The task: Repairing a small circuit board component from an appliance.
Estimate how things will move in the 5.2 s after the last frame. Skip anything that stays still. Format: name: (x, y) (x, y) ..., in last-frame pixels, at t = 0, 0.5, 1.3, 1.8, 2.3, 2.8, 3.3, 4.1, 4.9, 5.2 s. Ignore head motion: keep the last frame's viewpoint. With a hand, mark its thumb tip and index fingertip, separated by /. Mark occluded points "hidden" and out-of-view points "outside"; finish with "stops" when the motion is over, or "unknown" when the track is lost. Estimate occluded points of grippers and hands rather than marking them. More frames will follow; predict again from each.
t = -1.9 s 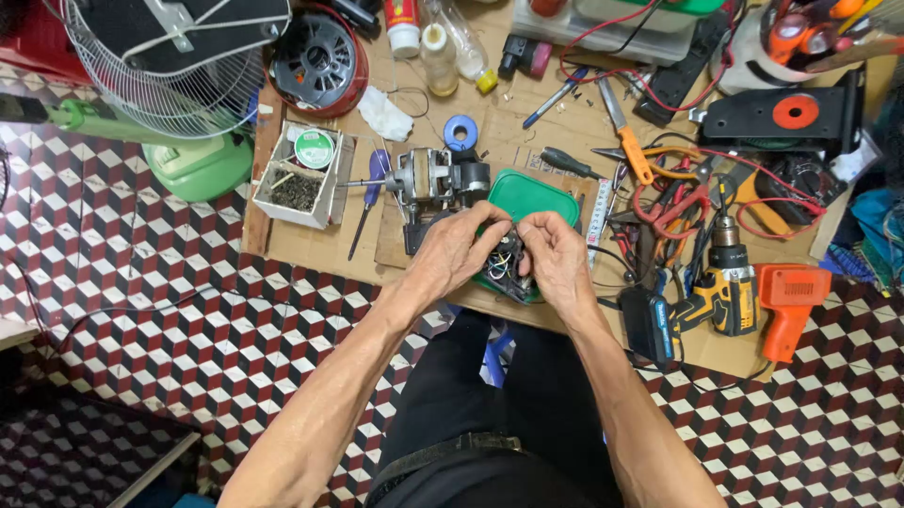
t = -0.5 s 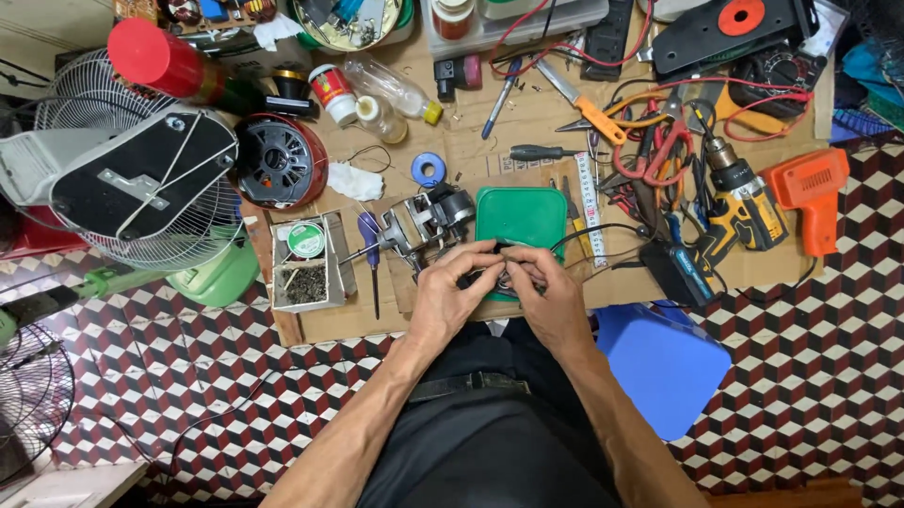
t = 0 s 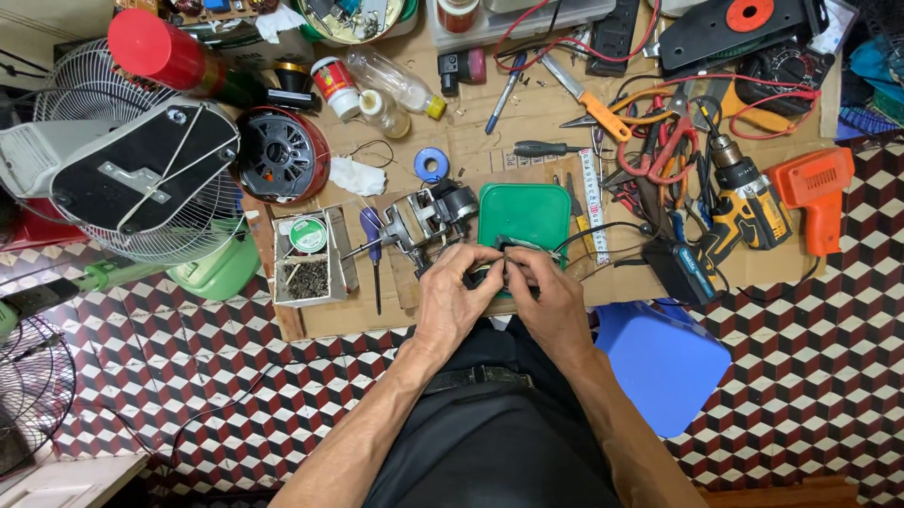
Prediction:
small black switch assembly with wires: (504, 272) (505, 271) (508, 284) (513, 280) (518, 281) (517, 281) (518, 284) (515, 284) (521, 282) (524, 286)
left hand: (500, 269)/(494, 256) (489, 277)/(487, 262) (497, 262)/(504, 234) (519, 281)/(520, 263) (526, 284)/(527, 266) (525, 274)/(522, 268) stops
right hand: (509, 270)/(513, 253) (503, 277)/(504, 258) (523, 271)/(522, 256) (529, 280)/(532, 267) (538, 275)/(543, 264) (533, 282)/(536, 269) (535, 277)/(529, 275) (529, 281)/(533, 266) (535, 271)/(541, 260) (532, 271)/(539, 262)

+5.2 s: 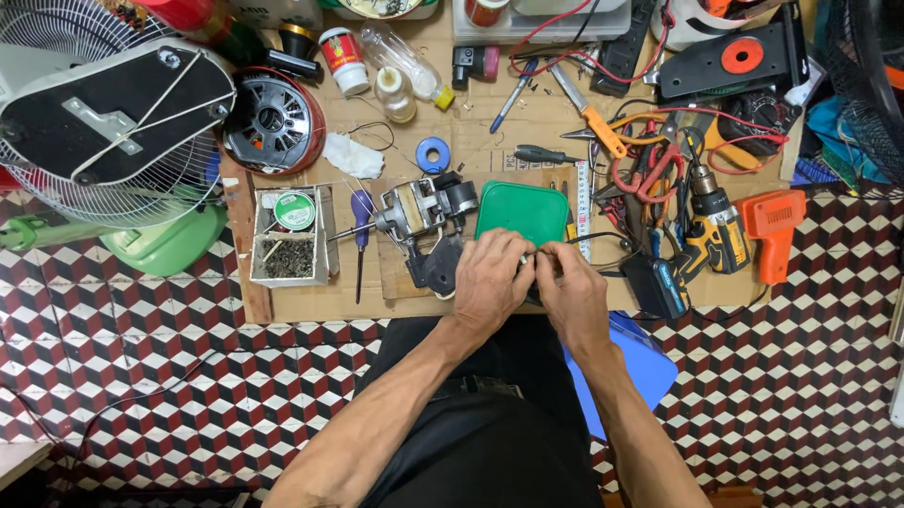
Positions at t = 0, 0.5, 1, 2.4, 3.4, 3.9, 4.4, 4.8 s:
left hand: (532, 262)/(528, 251) (531, 266)/(531, 251) (532, 263)/(528, 250) (532, 262)/(527, 246) (528, 257)/(524, 242) (532, 252)/(525, 243) (526, 255)/(521, 234) (519, 238)/(520, 231)
right hand: (539, 257)/(546, 249) (544, 260)/(546, 263) (546, 260)/(547, 252) (538, 262)/(541, 247) (543, 244)/(548, 253) (544, 241)/(549, 249) (542, 238)/(547, 247) (529, 237)/(531, 242)

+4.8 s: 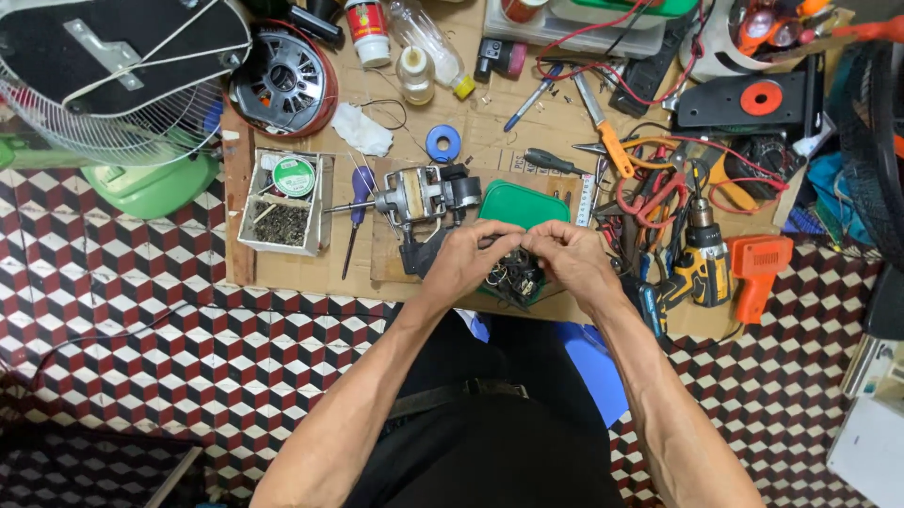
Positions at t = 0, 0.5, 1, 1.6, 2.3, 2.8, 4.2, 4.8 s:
small black switch assembly with wires: (514, 271) (508, 269) (509, 266) (510, 264) (510, 266) (510, 262) (506, 261) (506, 251)
left hand: (516, 240)/(518, 232) (503, 230)/(505, 225) (504, 232)/(504, 224) (514, 235)/(508, 223) (502, 237)/(504, 237) (504, 233)/(505, 227) (499, 223)/(498, 226) (498, 220)/(498, 221)
right hand: (525, 239)/(526, 245) (512, 240)/(512, 240) (516, 235)/(513, 235) (519, 236)/(516, 232) (518, 241)/(514, 240) (519, 232)/(520, 232) (517, 229)/(520, 220) (508, 251)/(514, 213)

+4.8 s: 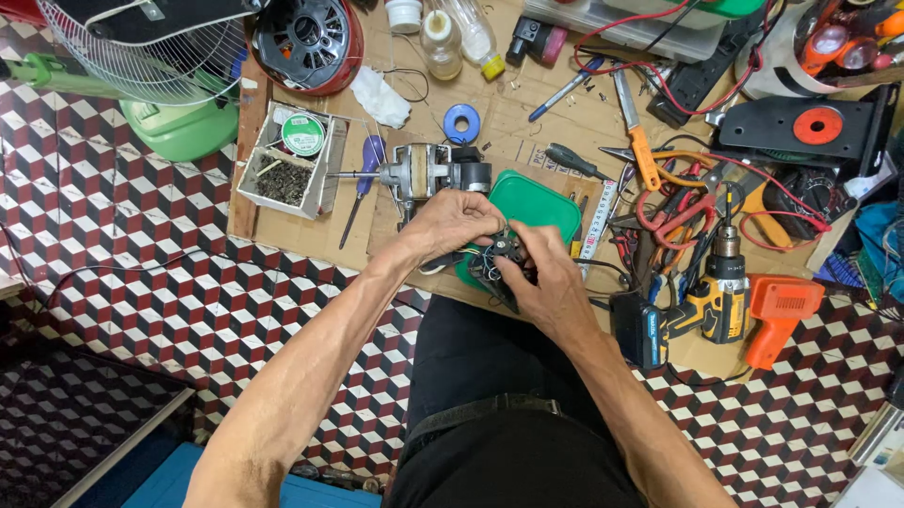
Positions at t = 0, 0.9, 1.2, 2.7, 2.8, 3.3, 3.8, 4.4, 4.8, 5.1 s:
small black switch assembly with wires: (500, 261) (497, 260) (497, 263) (502, 283) (502, 280) (506, 278) (504, 273) (515, 276) stops
left hand: (499, 226)/(500, 227) (497, 228)/(496, 229) (496, 231)/(498, 231) (501, 257)/(505, 260) (503, 256)/(506, 258) (509, 257)/(509, 260) (519, 249)/(514, 246) (530, 284)/(513, 251) (531, 277)/(515, 252) (522, 267)/(512, 252)
right hand: (499, 263)/(513, 222) (497, 258)/(511, 227) (498, 261)/(512, 230) (515, 271)/(515, 266) (518, 270)/(516, 262) (524, 268)/(520, 261) (528, 265)/(526, 261) (529, 258)/(527, 257) (538, 258)/(531, 259) (546, 254)/(545, 242)

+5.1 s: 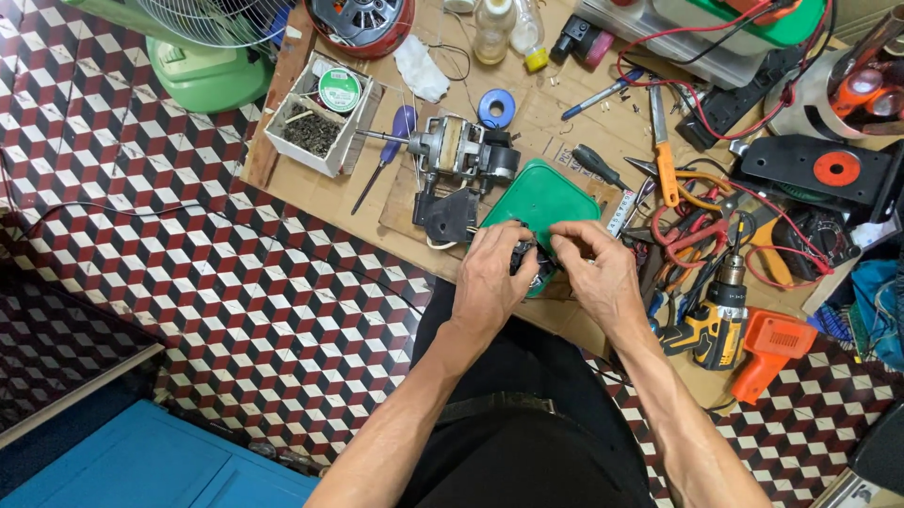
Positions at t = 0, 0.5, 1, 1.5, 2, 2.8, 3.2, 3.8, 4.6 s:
left hand: (532, 251)/(526, 233) (536, 249)/(524, 230) (534, 252)/(525, 231) (530, 254)/(519, 235) (521, 250)/(518, 183) (525, 249)/(518, 224) (523, 246)/(517, 229) (526, 252)/(525, 238) (529, 253)/(522, 240)
right hand: (557, 243)/(556, 233) (541, 231)/(536, 218) (546, 237)/(537, 232) (547, 254)/(529, 228) (567, 259)/(520, 237) (551, 251)/(535, 231) (567, 251)/(533, 227) (547, 242)/(568, 246) (545, 245)/(543, 243)

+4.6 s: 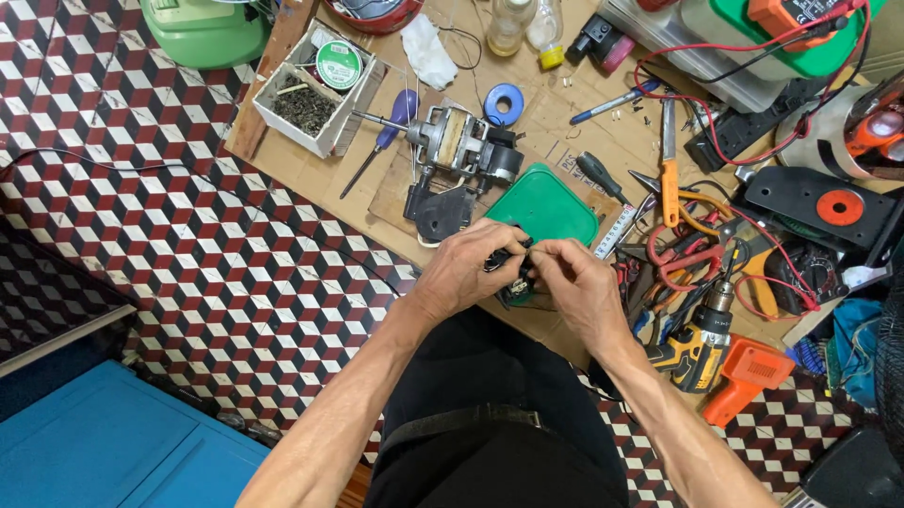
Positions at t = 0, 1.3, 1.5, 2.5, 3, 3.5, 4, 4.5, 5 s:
left hand: (519, 264)/(514, 251) (515, 261)/(513, 250) (513, 259)/(510, 249) (515, 275)/(510, 263) (512, 281)/(513, 266) (511, 281)/(511, 263) stops
right hand: (536, 258)/(534, 255) (532, 262)/(534, 249) (530, 262)/(531, 247) (536, 264)/(533, 261) (533, 261)/(530, 278) (527, 270)/(521, 271) (529, 265)/(519, 272) (532, 262)/(539, 271) (546, 249)/(538, 264)

